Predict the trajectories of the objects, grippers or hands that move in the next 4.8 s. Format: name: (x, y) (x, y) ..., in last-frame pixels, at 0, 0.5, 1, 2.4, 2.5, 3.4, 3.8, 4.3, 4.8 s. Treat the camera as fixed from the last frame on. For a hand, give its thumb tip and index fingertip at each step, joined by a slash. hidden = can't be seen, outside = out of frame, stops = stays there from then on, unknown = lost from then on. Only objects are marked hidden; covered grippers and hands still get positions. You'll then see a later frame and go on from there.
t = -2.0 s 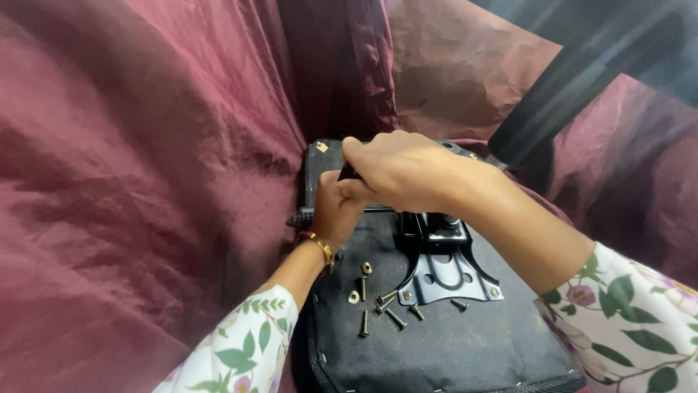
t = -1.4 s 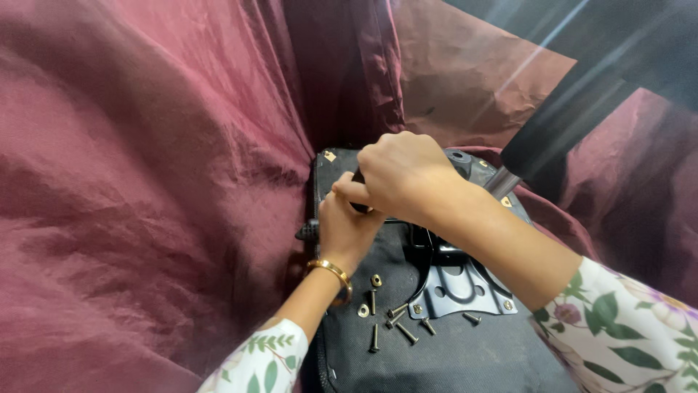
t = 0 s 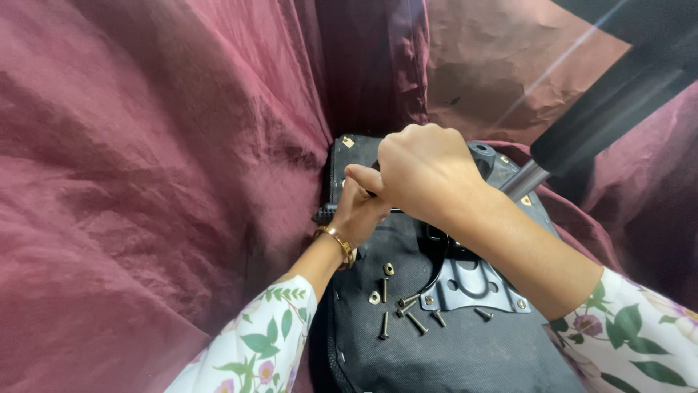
black-handled screwdriver: (370, 192) (370, 181) (375, 175) (377, 191) (379, 192) (470, 280) (462, 282) (468, 286) (470, 303)
metal bolt: hidden hidden hidden (348, 248) (348, 248) (358, 236) stops
metal bolt: (385, 289) (385, 289) (385, 289) (385, 289) (385, 289) (385, 289) (392, 261) (381, 235) (393, 225)
left hand: (402, 187)/(386, 202) (396, 187)/(392, 171) (405, 186)/(400, 188) (401, 195)/(386, 196) (404, 195)/(388, 193) (404, 296)/(394, 259) (397, 271)/(392, 260) (381, 252)/(376, 247) (395, 249)/(394, 240)
right hand: (352, 179)/(407, 180) (367, 187)/(382, 165) (366, 181)/(392, 164) (364, 160)/(413, 162) (367, 157)/(410, 158) (526, 298)/(516, 303) (521, 294)/(508, 304) (533, 306)/(517, 307) (536, 321)/(516, 322)

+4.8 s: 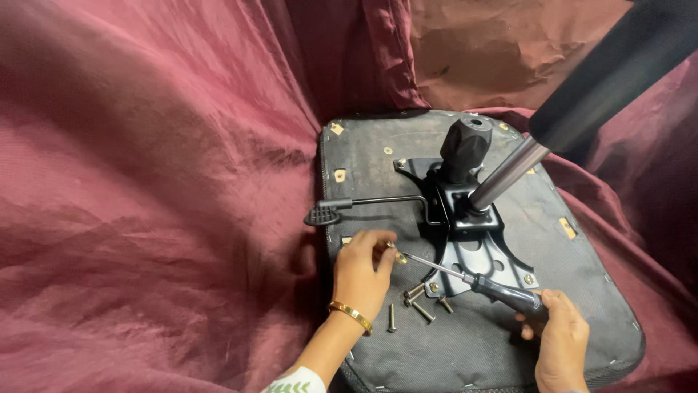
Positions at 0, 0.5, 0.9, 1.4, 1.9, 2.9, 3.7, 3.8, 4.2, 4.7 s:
black-handled screwdriver: (479, 284) (483, 282) (478, 289) (474, 281) (466, 280) (465, 284) (462, 286) (462, 280) (453, 284) (471, 303)
metal bolt: (388, 246) (380, 248) (395, 263) (388, 251) (381, 274) hidden hidden hidden hidden hidden
left hand: (394, 249)/(392, 238) (378, 250)/(378, 243) (385, 252)/(390, 251) (391, 253)/(391, 241) (381, 279)/(380, 268) (374, 298)/(378, 298) (367, 307)/(372, 304) (367, 310)/(375, 306) (372, 306)/(377, 303) (379, 278)/(380, 275)
right hand: (548, 295)/(528, 297) (548, 295)/(526, 296) (546, 292)/(520, 296) (540, 288)/(515, 289) (531, 284)/(512, 292) (529, 287)/(509, 294) (524, 300)/(511, 298) (518, 300)/(511, 292) (481, 319)/(498, 304) (398, 304)/(401, 277)

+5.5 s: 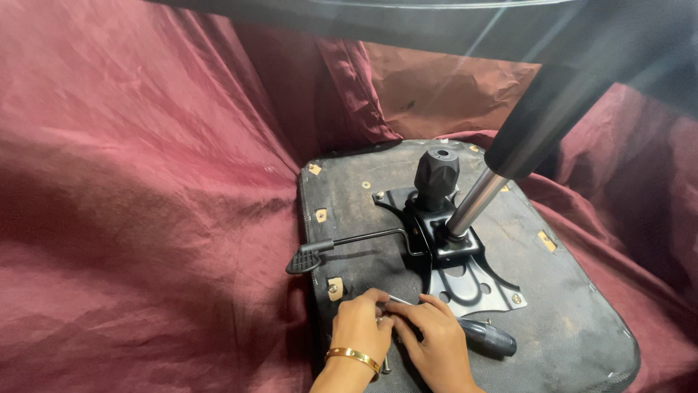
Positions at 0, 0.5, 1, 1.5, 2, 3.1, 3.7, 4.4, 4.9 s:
metal bolt: hidden (385, 313) (391, 318) (388, 312) (392, 314) (347, 299) hidden hidden hidden
left hand: (390, 318)/(385, 298) (397, 316)/(393, 287) (404, 333)/(390, 302) (404, 318)/(386, 299) (407, 327)/(389, 302) (360, 303)/(345, 297) (361, 285)/(370, 277) (312, 194)/(307, 186) (317, 201)/(311, 198)
right hand: (396, 319)/(394, 307) (399, 317)/(396, 304) (401, 315)/(398, 305) (400, 317)/(398, 299) (401, 316)/(402, 293) stops

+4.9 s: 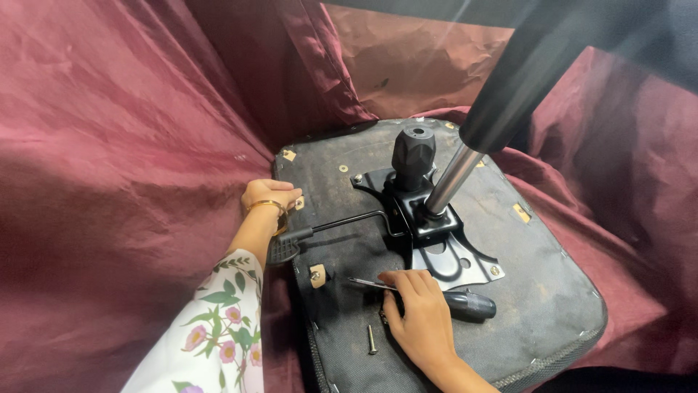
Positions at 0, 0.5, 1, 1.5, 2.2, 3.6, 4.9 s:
black-handled screwdriver: (447, 299) (447, 299) (447, 299) (419, 296) (330, 204) (259, 168) (297, 164)
right hand: (388, 293)/(385, 277) (388, 293)/(385, 278) (407, 297)/(411, 272) (472, 324)/(472, 290) (367, 166)/(374, 134) (288, 151)/(295, 118) (319, 145)/(338, 126)

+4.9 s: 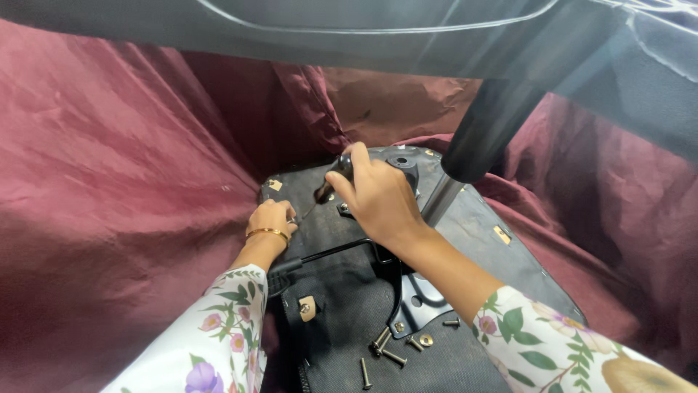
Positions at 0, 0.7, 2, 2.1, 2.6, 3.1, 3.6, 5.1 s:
black-handled screwdriver: (324, 192) (342, 213) (308, 193) (309, 188) (307, 189) (297, 186) (284, 211) (359, 213)
left hand: (295, 229)/(292, 216) (292, 224)/(290, 214) (293, 228)/(287, 206) (292, 228)/(289, 209) (295, 227)/(294, 218) (299, 229)/(298, 220) (300, 235)/(301, 229) (287, 212)/(281, 210)
right hand: (332, 174)/(349, 157) (361, 204)/(376, 189) (317, 166)/(321, 139) (314, 165)/(319, 140) (316, 162)/(323, 140) (288, 155)/(297, 135) (273, 187)/(288, 167) (397, 191)/(403, 188)

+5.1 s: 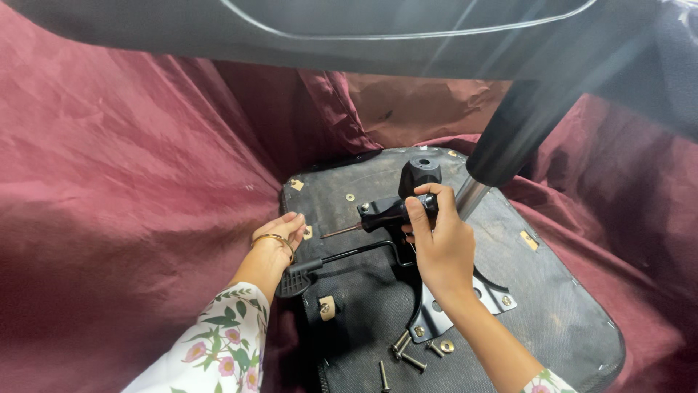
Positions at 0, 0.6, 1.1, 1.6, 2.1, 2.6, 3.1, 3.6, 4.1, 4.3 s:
black-handled screwdriver: (371, 223) (367, 223) (337, 201) (332, 211) (333, 208) (346, 197) (349, 199) (348, 192) (344, 207) (340, 198)
left hand: (300, 219)/(294, 217) (312, 220)/(307, 215) stops
right hand: (410, 199)/(416, 195) (407, 200)/(413, 196) (363, 176)/(370, 163) (351, 184)/(358, 172) (345, 180)/(354, 166) (373, 159)/(381, 152) (379, 162)/(386, 158) (378, 157)/(387, 153) (367, 173)/(376, 164) (365, 169)/(375, 158)

